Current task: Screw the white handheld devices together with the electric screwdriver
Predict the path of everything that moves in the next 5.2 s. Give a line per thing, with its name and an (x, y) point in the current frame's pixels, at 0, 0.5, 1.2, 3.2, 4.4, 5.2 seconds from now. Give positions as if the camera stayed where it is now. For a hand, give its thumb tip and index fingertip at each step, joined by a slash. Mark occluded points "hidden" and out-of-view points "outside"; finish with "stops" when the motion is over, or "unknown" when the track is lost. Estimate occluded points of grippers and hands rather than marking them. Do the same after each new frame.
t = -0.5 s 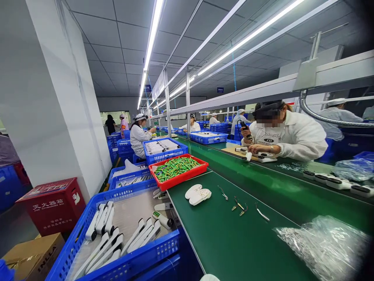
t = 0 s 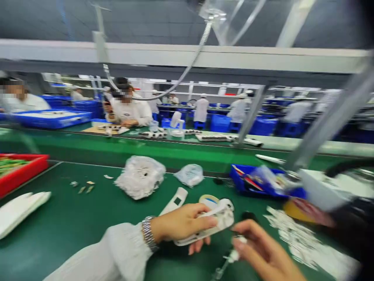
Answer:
black electric screwdriver: (248, 222) outside outside (271, 233) (322, 238) outside
white handheld device with circuit board: (206, 224) (190, 258) (202, 245) (198, 246) (203, 248) (203, 256)
left hand: (223, 222)/(221, 225) (206, 261)/(198, 264) (218, 241)/(200, 243) (210, 240)/(195, 234) (213, 241)/(197, 242) (222, 211)/(221, 213)

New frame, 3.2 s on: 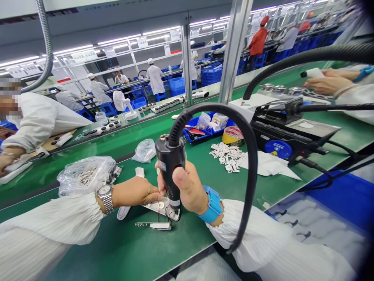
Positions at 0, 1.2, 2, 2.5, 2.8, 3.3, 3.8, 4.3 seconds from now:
black electric screwdriver: (171, 172) (202, 155) (247, 142) (213, 160) (203, 165) stops
small clear plastic bag of screws: (204, 121) (204, 121) (204, 121) (204, 121) (204, 121) (210, 118) (210, 105) (205, 120)
left hand: (162, 197)/(153, 199) (162, 197)/(153, 205) (169, 168)/(172, 170) (181, 137)/(181, 140) (195, 125)/(193, 126) (207, 123)/(202, 121) (209, 121)/(205, 118) (210, 104)/(212, 116)
right hand: (177, 169)/(161, 170) (223, 147)/(183, 146) (267, 135)/(230, 125) unknown

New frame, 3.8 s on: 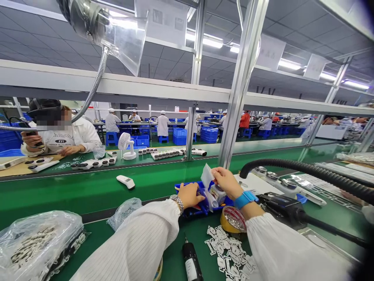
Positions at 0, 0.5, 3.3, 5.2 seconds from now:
small clear plastic bag of screws: (207, 178) (201, 207) (139, 238) (138, 237)
left hand: (205, 194)/(201, 187) (208, 187)/(209, 198) (143, 215)/(146, 220) (127, 234)/(134, 226)
right hand: (208, 169)/(207, 170) (200, 188)/(202, 197) (165, 244)/(164, 247) (181, 212)/(187, 224)

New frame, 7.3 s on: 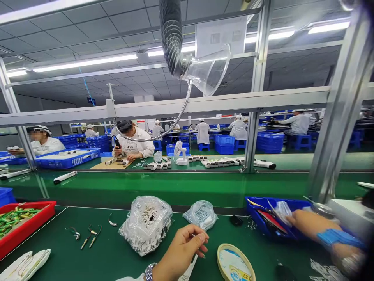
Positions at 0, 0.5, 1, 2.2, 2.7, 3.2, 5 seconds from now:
black electric screwdriver: (286, 275) (286, 275) hidden hidden hidden hidden outside
left hand: (208, 231)/(208, 240) (205, 230)/(205, 237) (212, 242)/(211, 246) outside outside outside outside

